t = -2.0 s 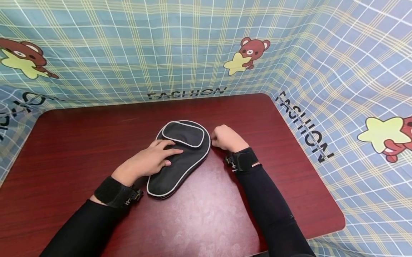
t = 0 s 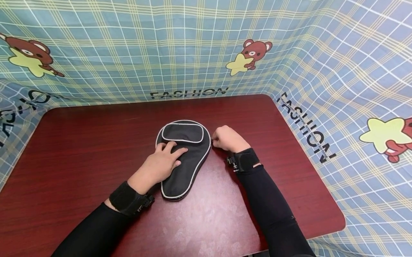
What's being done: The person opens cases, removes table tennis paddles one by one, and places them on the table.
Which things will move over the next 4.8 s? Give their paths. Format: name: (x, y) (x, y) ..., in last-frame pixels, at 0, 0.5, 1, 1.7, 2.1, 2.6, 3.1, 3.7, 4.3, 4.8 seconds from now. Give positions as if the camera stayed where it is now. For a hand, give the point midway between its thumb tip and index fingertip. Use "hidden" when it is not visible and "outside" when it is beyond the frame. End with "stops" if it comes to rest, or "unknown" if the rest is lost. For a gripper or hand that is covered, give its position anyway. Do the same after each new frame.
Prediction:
left hand: (184, 156) (185, 155) (188, 153) (191, 149) (190, 148) (184, 138) (184, 138) (181, 138) (179, 139) (176, 139)
right hand: (218, 143) (218, 144) (217, 146) (215, 148) (216, 147) (217, 146) (217, 146) (214, 147) (212, 148) (210, 149)

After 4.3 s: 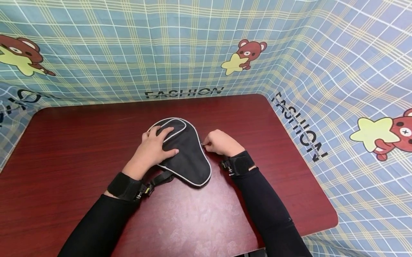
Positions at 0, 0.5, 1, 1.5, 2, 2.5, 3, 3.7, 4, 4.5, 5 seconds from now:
black table tennis paddle case with white piping: (177, 150) (175, 149) (172, 148) (171, 147) (172, 146) (171, 146) (171, 145) (171, 143) (171, 144) (170, 143) (168, 142)
left hand: (174, 139) (171, 139) (168, 138) (167, 139) (178, 151) (178, 151) (179, 149) (178, 146) (178, 146) (177, 144) (175, 142)

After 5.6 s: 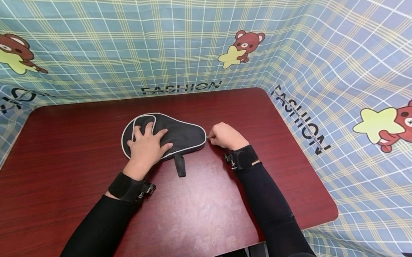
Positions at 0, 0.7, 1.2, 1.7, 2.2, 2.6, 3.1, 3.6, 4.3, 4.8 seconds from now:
right hand: (214, 141) (215, 143) (216, 143) (215, 145) (213, 147) (211, 149) (208, 151) (203, 152) (200, 150) (190, 133)

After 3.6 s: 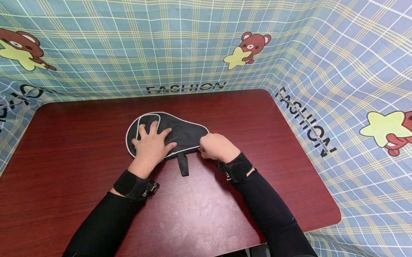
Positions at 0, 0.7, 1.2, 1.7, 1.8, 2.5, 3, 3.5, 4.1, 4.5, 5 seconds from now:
left hand: (172, 136) (172, 136) (166, 134) (160, 132) stops
right hand: (207, 152) (204, 150) (194, 133) (194, 133) (194, 133) (194, 140) (193, 145) (192, 148) (190, 148) (186, 144) (185, 145)

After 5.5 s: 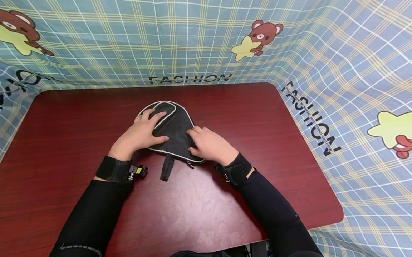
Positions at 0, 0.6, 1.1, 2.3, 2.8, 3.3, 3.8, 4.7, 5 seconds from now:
black table tennis paddle case with white piping: (169, 131) (174, 133) (175, 135) (179, 141) (178, 141) (179, 141) (179, 142) (182, 142) (183, 143)
left hand: (165, 125) (168, 125) (170, 127) (175, 131) (175, 131) (173, 127) (177, 128) (180, 129) (181, 130)
right hand: (189, 141) (189, 145) (190, 150) (190, 158) (189, 156) (184, 147) (184, 144) (185, 147) (186, 148)

